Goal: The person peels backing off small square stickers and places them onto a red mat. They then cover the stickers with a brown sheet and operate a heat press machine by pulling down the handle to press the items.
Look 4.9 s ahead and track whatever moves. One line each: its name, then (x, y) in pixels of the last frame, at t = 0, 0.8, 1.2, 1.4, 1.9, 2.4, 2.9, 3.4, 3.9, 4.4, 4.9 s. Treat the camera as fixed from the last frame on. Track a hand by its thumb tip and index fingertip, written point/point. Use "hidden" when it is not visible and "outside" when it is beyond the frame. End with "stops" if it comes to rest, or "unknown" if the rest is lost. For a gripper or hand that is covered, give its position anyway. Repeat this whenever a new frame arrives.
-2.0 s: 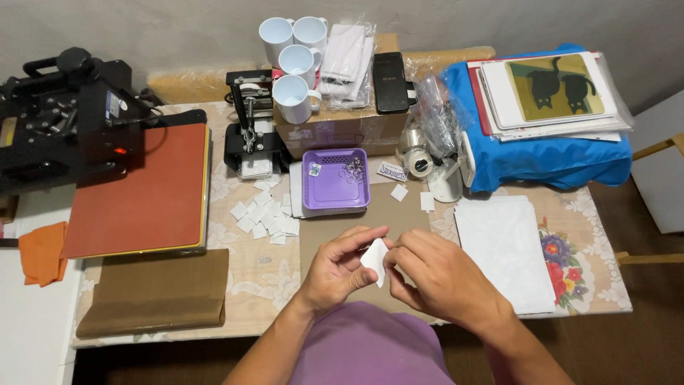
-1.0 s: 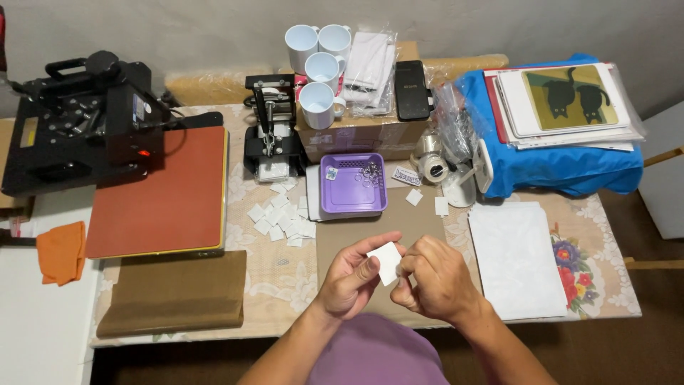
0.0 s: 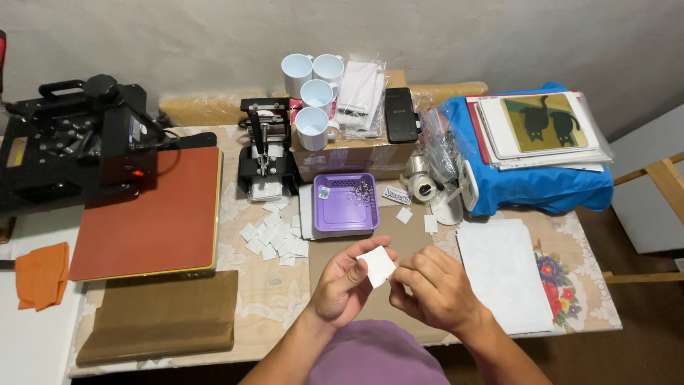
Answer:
white folded paper square: (377, 266) (409, 240) (375, 241) (347, 262) (341, 278) (415, 227) (401, 216) stops
round orange and purple charm: hidden hidden (399, 260) (374, 271) (368, 266) stops
left hand: (365, 262)/(386, 241) (415, 258)/(401, 222) (384, 254)/(368, 226) (357, 272)/(340, 254) (352, 287)/(338, 274) (408, 215)/(411, 229) (376, 277)/(375, 280) (312, 347)/(313, 350) (267, 333)/(268, 335) (253, 327)/(254, 331) (224, 335)/(225, 339)
right hand: (396, 273)/(396, 274) (440, 237)/(412, 226) (383, 265)/(384, 253) (372, 280)/(369, 269) (388, 300)/(389, 295) (406, 323)/(406, 322) (412, 258)/(415, 246) (401, 240)/(403, 228) (342, 321)/(341, 314) (294, 250)/(314, 238) (298, 250)/(314, 249)

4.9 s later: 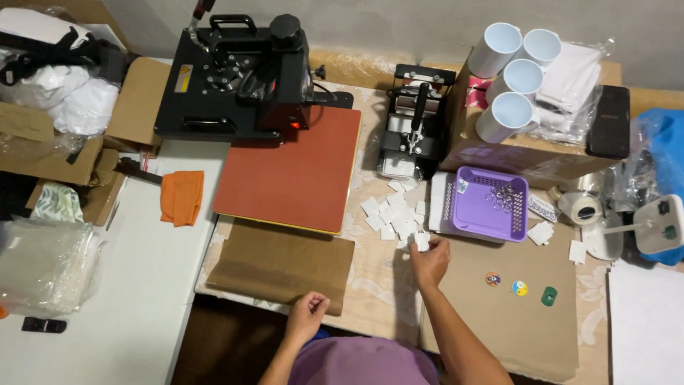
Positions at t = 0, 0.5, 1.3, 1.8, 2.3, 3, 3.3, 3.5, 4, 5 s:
small white square sticker: (422, 242) (354, 201) (317, 208) (316, 213) (298, 223) (299, 221) (297, 211) (287, 199) (268, 175) (268, 175)
left hand: (327, 301)/(326, 304) (283, 267)/(282, 270) (316, 211)/(313, 191) (313, 216)/(317, 203) (304, 218)/(308, 204) (297, 218)/(296, 206) (296, 213)/(294, 204) (278, 188)/(281, 182) (275, 192)/(258, 176) (287, 280)/(286, 271)
right hand: (414, 240)/(430, 243) (351, 206)/(367, 201) (316, 211)/(328, 195) (314, 211)/(319, 204) (300, 228)/(301, 210) (305, 221)/(320, 209) (302, 214)/(308, 199) (330, 223)/(342, 200) (388, 249)/(404, 237) (392, 232)/(407, 228)

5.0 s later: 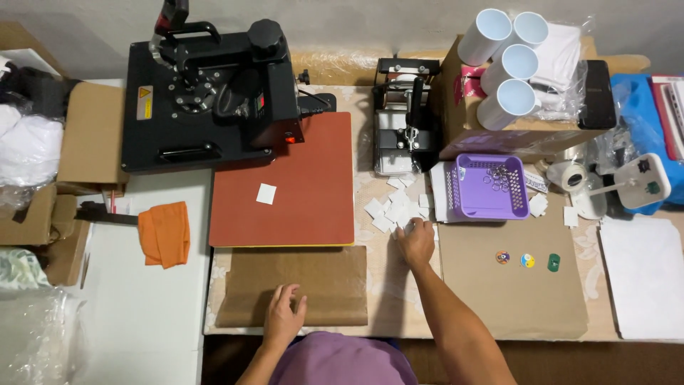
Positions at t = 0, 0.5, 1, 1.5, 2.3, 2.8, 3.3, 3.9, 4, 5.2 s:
small white square sticker: (407, 222) (397, 230) (303, 196) (303, 196) (303, 196) (303, 196) (303, 196) (303, 196) (303, 196) hidden
small white square sticker: hidden hidden hidden (379, 208) (374, 209) (300, 164) (289, 166) stops
brown protective sheet: (294, 286) (294, 286) (294, 286) (294, 286) (294, 286) (294, 286) (294, 286) (294, 286) (294, 286) (291, 223)
left hand: (304, 298)/(300, 289) (304, 310)/(300, 302) (273, 309)/(271, 303) (248, 288)/(247, 284) (261, 313)/(259, 310) (277, 316)/(273, 317) (276, 325)/(274, 327) (255, 323)/(249, 316) (249, 321)/(237, 310) (219, 233)/(219, 235)
right hand: (399, 228)/(412, 220) (389, 231)/(402, 226) (297, 209)/(319, 205) (397, 237)/(412, 234) (376, 203)/(381, 210) (303, 163)/(310, 159) (293, 165)/(300, 160) (316, 214)/(321, 215) (327, 238)/(328, 239) (364, 186)/(364, 187)

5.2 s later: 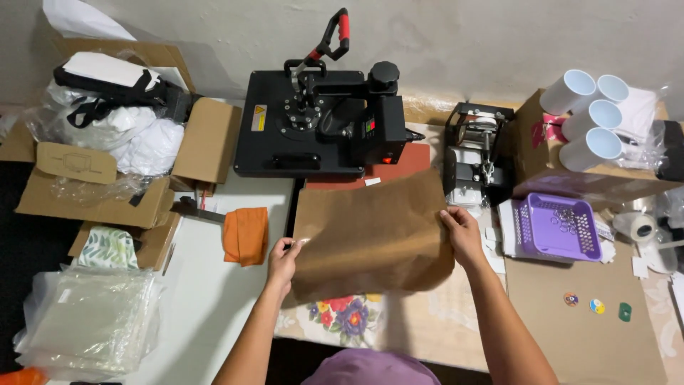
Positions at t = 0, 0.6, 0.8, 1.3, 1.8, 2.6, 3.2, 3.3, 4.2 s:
brown protective sheet: (371, 237) (363, 217) (362, 219) (366, 213) stops
left hand: (299, 239)/(297, 242) (297, 221)/(287, 210) (292, 225)/(286, 214) (297, 238)/(283, 232) (312, 305)/(297, 285) (314, 316)/(304, 289) (314, 316)/(303, 288) (314, 316)/(304, 289) (276, 237)/(269, 219)
right hand: (442, 211)/(441, 212) (425, 187)/(431, 183) (423, 195)/(428, 185) (428, 254)/(441, 240) (407, 340)/(429, 319) (407, 349)/(421, 328) (405, 350)/(416, 334) (408, 345)/(415, 337) (440, 267)/(439, 256)

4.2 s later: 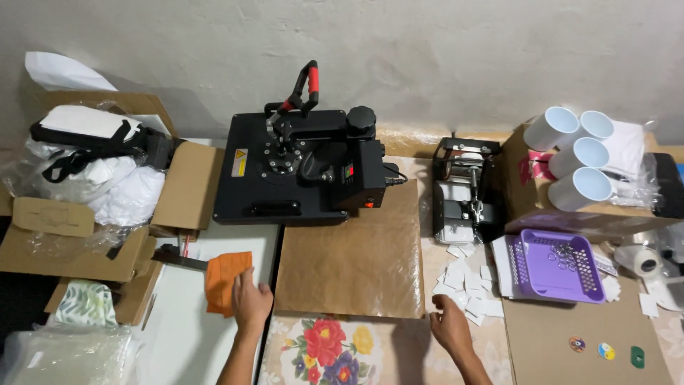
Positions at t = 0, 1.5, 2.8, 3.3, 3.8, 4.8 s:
black swing-away heat press head: (287, 167) (348, 236) (350, 235) (352, 236) (362, 234) (357, 239)
left hand: (260, 286)/(252, 266) (288, 237)/(267, 225) (302, 251)/(275, 233) (316, 208)/(289, 178) (384, 149)/(372, 122) (396, 158)/(371, 138)
right hand: (435, 313)/(433, 299) (405, 254)/(421, 226) (405, 239)/(423, 209) (408, 233)/(421, 208) (415, 235)/(429, 209) (410, 233)/(427, 208)

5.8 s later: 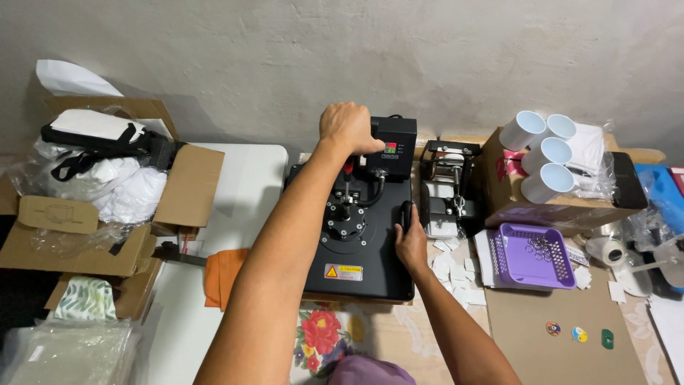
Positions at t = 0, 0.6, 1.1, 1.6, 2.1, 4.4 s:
right hand: (396, 225)/(415, 202) (397, 225)/(414, 202) (397, 226)/(414, 202) (397, 226)/(414, 202) (397, 226)/(414, 202) outside

